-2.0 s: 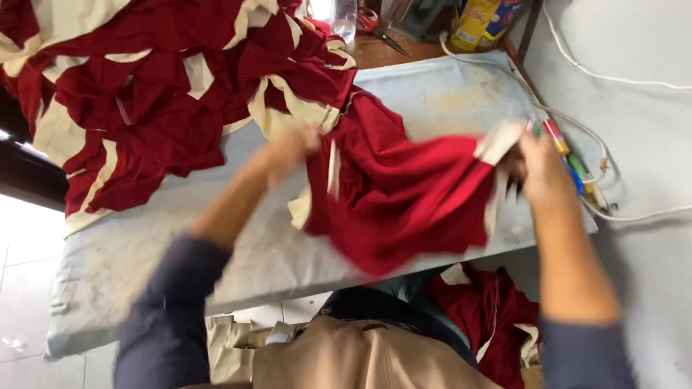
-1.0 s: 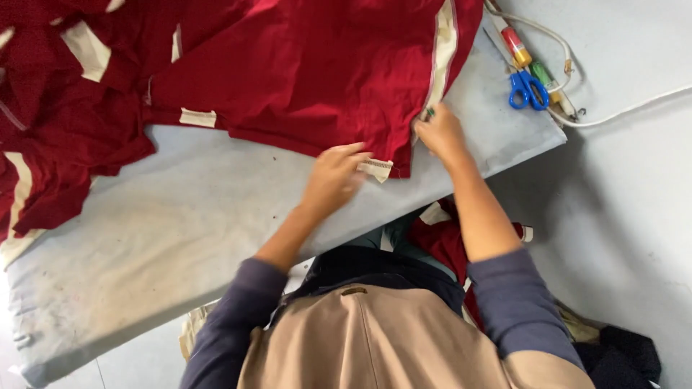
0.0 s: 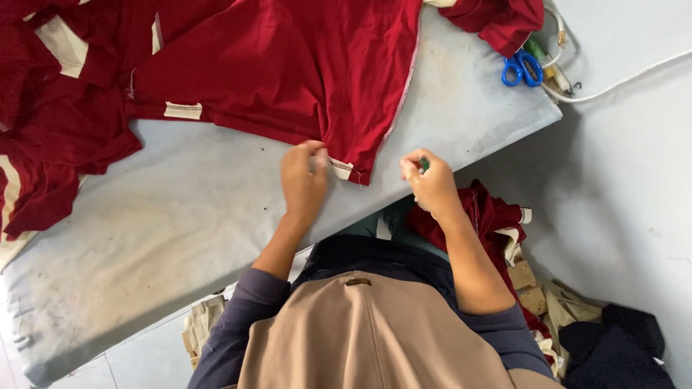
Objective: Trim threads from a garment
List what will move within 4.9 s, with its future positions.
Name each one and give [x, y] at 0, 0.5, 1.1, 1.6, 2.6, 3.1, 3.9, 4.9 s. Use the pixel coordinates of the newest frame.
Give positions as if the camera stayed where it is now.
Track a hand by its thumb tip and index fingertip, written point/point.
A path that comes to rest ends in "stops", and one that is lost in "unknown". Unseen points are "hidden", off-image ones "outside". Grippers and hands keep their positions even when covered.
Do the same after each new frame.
red garment with cream stripes: [287, 65] [301, 84] [301, 102] [301, 102] [301, 102] [303, 98] [299, 94] [307, 95]
green-handled thread snips: [424, 165] [428, 188] [450, 248] [468, 295] [457, 232] [426, 231] [401, 216] [393, 202]
left hand: [323, 149]/[322, 147] [320, 157]/[309, 165] [313, 292]/[314, 299] [301, 250]/[297, 277] [336, 213]/[349, 206] [359, 179]/[366, 190] [364, 184]/[356, 179] [368, 196]/[371, 189]
right hand: [405, 163]/[402, 166] [404, 187]/[407, 187] [437, 326]/[432, 310] [444, 290]/[445, 287] [469, 221]/[456, 214] [425, 230]/[426, 223] [380, 208]/[382, 214] [381, 205]/[395, 198]

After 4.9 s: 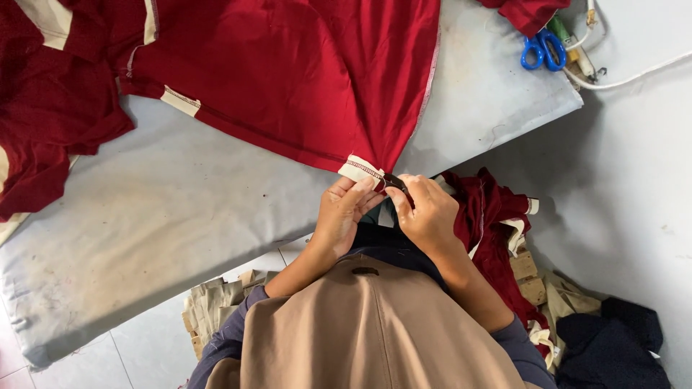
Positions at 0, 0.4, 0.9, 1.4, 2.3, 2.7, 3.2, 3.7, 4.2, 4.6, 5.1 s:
red garment with cream stripes: [308, 67] [308, 68] [303, 60] [325, 60] [403, 66] [402, 69] [406, 70] [403, 67] stops
green-handled thread snips: [399, 186] [418, 188] [402, 179] [499, 155] [421, 192] [415, 196] [411, 200] [407, 210] [406, 180] [397, 182] [403, 186]
left hand: [372, 180]/[376, 172] [374, 179]/[376, 172] [379, 176]/[376, 171] [244, 102]/[248, 96] [344, 172]/[358, 171] [329, 160]/[347, 146] [348, 179]/[362, 177] [347, 179]/[359, 174] [337, 170]/[349, 168] [344, 178]/[355, 174] [351, 178]/[362, 174]
right hand: [386, 189]/[401, 182] [392, 184]/[403, 183] [384, 177]/[387, 180] [479, 157]/[482, 159] [393, 179]/[387, 181] [390, 181]/[395, 186] [383, 187]/[380, 190] [377, 200]/[372, 204] [386, 183]/[398, 173] [384, 186]/[398, 175] [391, 189]/[404, 183]

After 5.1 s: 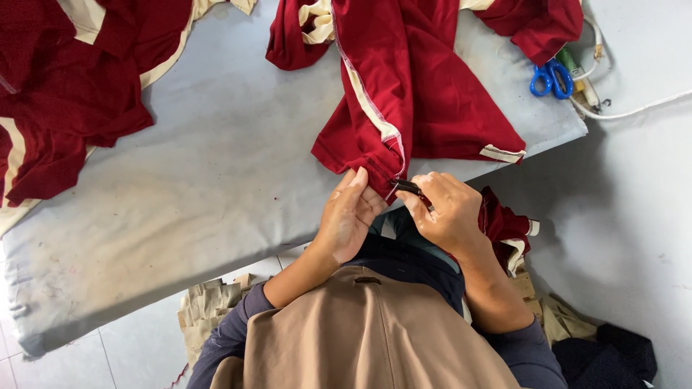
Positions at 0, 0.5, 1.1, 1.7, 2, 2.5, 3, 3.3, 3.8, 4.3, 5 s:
green-handled thread snips: [411, 189] [410, 221] [403, 217] [404, 184] [409, 181] [418, 210] [408, 223] [405, 194] [406, 197] [405, 217] [421, 223]
left hand: [359, 180]/[370, 177] [363, 173]/[366, 188] [361, 168]/[367, 165] [367, 174]/[373, 166] [372, 172]/[377, 164] [359, 175]/[365, 168] [359, 171]/[365, 164] [364, 172]/[367, 167] [363, 181]/[368, 174] [367, 182]/[371, 174] [367, 174]/[370, 171]
right hand: [399, 191]/[412, 186] [380, 217]/[387, 225] [386, 223]/[390, 205] [395, 191]/[408, 174] [405, 187]/[416, 178] [387, 207]/[400, 207] [389, 229]/[389, 219] [393, 196]/[406, 188] [395, 200]/[410, 193] [384, 220]/[390, 210] [393, 217]/[397, 219]

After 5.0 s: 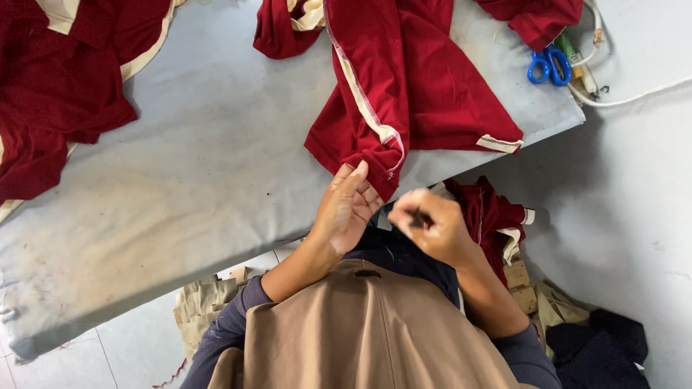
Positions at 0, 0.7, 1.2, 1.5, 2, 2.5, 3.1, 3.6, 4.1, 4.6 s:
red garment with cream stripes: [409, 71] [403, 69] [402, 69] [404, 68] [407, 68] [407, 65] [354, 62] [357, 63] [337, 62] [349, 52]
green-handled thread snips: [418, 218] [401, 211] [389, 196] [398, 186] [386, 178] [388, 204] [435, 161] [442, 172] [418, 158] [426, 153]
left hand: [362, 168]/[366, 165] [318, 150]/[331, 145] [339, 154]/[347, 161] [333, 149]/[338, 164] [344, 162]/[352, 166] [345, 158]/[353, 171] [191, 107]/[216, 95] [194, 96]/[198, 101] [293, 170]/[298, 161] [357, 142]/[356, 141]
right hand: [390, 212]/[393, 215] [375, 202]/[386, 229] [376, 193]/[375, 196] [387, 191]/[390, 183] [374, 179]/[383, 173] [368, 215]/[374, 203] [421, 154]/[415, 150] [419, 169]/[419, 169] [400, 157]/[401, 152] [412, 156]/[414, 151]

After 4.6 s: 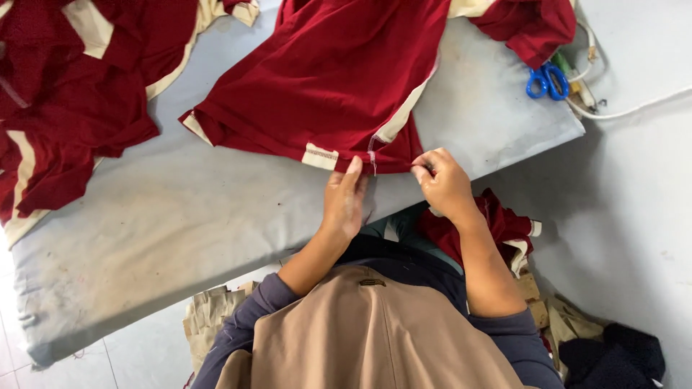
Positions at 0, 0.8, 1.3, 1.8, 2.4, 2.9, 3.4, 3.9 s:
red garment with cream stripes: [351, 76] [345, 86] [346, 85] [345, 87] [348, 89] [342, 90] [339, 93] [342, 96]
green-handled thread snips: [426, 169] [400, 194] [389, 191] [393, 192] [403, 199] [412, 201] [419, 205] [400, 200]
left hand: [359, 158]/[358, 158] [348, 168]/[349, 177] [354, 178]/[360, 180] [353, 183]/[354, 192] [382, 212]/[378, 217] [376, 200]/[375, 209] [383, 190]/[376, 203] [385, 199]/[386, 198]
right hand: [412, 171]/[415, 167] [387, 197]/[391, 192] [381, 193]/[388, 190] [375, 194]/[387, 181] [387, 190]/[387, 198] [387, 195]/[395, 182] [411, 207]/[418, 195] [400, 203]/[402, 197]

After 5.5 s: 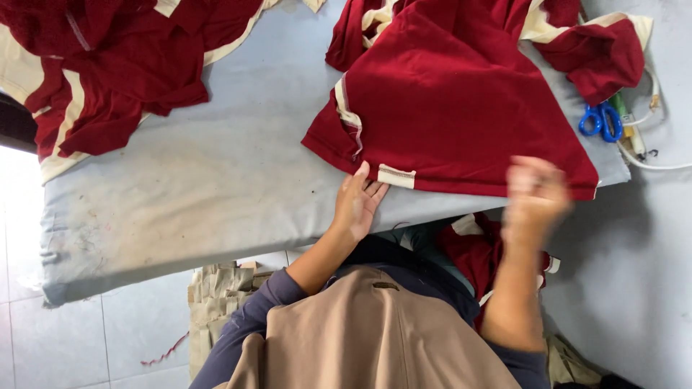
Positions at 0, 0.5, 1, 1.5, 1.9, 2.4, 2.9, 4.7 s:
red garment with cream stripes: [449, 97] [483, 88] [549, 36] [406, 86] [408, 91] [427, 92] [433, 95] [364, 133]
green-handled thread snips: hidden [537, 203] outside [574, 188] [526, 183] [448, 191] [511, 192] [480, 178]
left hand: [367, 164]/[365, 170] [375, 127]/[404, 127] outside/[343, 19] [260, 97]/[261, 94] [268, 106]/[275, 108] [431, 179]/[428, 197] [349, 137]/[360, 136] [224, 215]/[202, 217]
right hand: [521, 169]/[519, 162] [526, 214]/[526, 181] outside [548, 180]/[552, 176] [517, 181]/[519, 178] [429, 184]/[447, 156] [496, 191]/[498, 176] [464, 172]/[451, 192]

